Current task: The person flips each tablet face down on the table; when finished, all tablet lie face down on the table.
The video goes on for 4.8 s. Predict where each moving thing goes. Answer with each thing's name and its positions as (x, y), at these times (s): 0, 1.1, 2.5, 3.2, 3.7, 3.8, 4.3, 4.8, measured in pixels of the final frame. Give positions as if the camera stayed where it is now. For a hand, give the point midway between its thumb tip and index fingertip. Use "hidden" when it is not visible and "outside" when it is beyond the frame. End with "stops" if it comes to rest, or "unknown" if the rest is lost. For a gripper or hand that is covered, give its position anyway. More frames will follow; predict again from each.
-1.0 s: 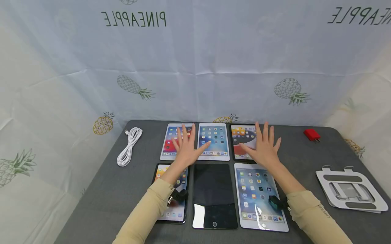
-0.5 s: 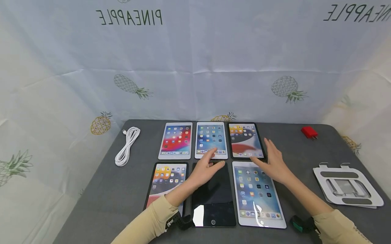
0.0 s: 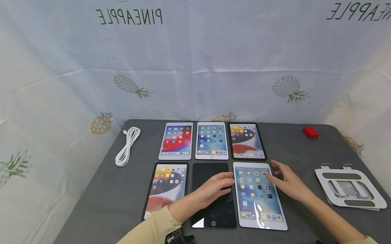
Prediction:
gold tablet with white bezel: (259, 194) (259, 194) (260, 191) (267, 185) (261, 182) (260, 181) (257, 180) (254, 180)
left hand: (234, 179) (238, 188) (288, 231) (285, 223) (277, 221) (276, 220) (267, 219) (262, 218)
right hand: (270, 171) (277, 179) (273, 163) (272, 154) (263, 151) (262, 151) (254, 151) (248, 152)

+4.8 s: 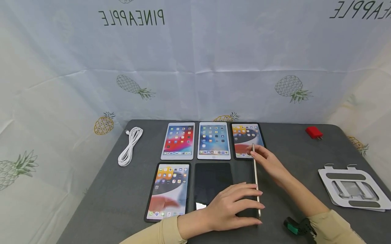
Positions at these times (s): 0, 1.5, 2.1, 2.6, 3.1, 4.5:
gold tablet with white bezel: (256, 180) (263, 195) (264, 196) stops
left hand: (264, 219) (254, 213) (255, 219) stops
right hand: (250, 152) (244, 164) (243, 168) (244, 170) (243, 170) (244, 167)

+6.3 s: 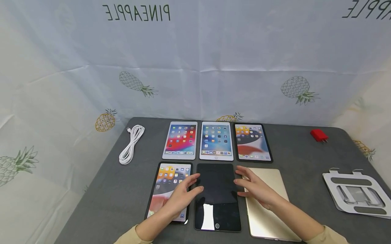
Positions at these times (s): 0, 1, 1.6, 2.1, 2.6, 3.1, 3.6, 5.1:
space gray tablet with dark screen: (218, 196) (225, 195) (228, 193) (238, 191) (236, 190) (232, 187) (224, 186) (219, 191)
left hand: (201, 182) (239, 216) (250, 230) (256, 225) (250, 224) (239, 224) (229, 223) (208, 213)
right hand: (237, 176) (242, 169) (242, 166) (245, 159) (237, 157) (231, 157) (223, 159) (216, 163)

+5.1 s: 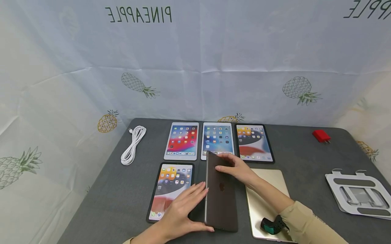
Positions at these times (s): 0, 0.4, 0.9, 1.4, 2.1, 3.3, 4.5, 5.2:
left hand: (210, 213) (209, 212) (206, 214) (205, 217) (204, 218) (187, 187) (155, 177) (156, 178)
right hand: (217, 163) (218, 165) (215, 168) (216, 172) (217, 173) (209, 177) (196, 186) (196, 185)

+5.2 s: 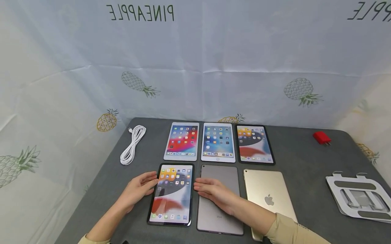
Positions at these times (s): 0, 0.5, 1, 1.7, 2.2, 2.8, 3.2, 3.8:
silver tablet with black bezel: (172, 194) (173, 192) (180, 196) (183, 193) (188, 188) (188, 184) (186, 183) (181, 182)
left hand: (156, 179) (157, 180) (174, 187) (195, 228) (196, 222) (189, 217) (183, 215) (178, 215)
right hand: (196, 186) (197, 185) (197, 181) (201, 172) (200, 160) (191, 154) (188, 155) (184, 157)

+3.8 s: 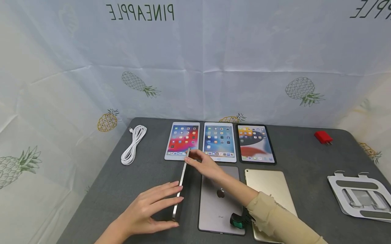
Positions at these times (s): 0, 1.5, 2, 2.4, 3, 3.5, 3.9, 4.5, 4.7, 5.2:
silver tablet with black bezel: (182, 183) (173, 188) (169, 189) (169, 190) (170, 192) stops
left hand: (179, 216) (158, 207) (151, 207) (153, 209) (156, 211) (168, 196) (206, 173) (238, 154) (241, 153) (245, 153)
right hand: (185, 157) (179, 164) (181, 167) (181, 169) (181, 171) (190, 163) (222, 149) (265, 147) (273, 148) (276, 153)

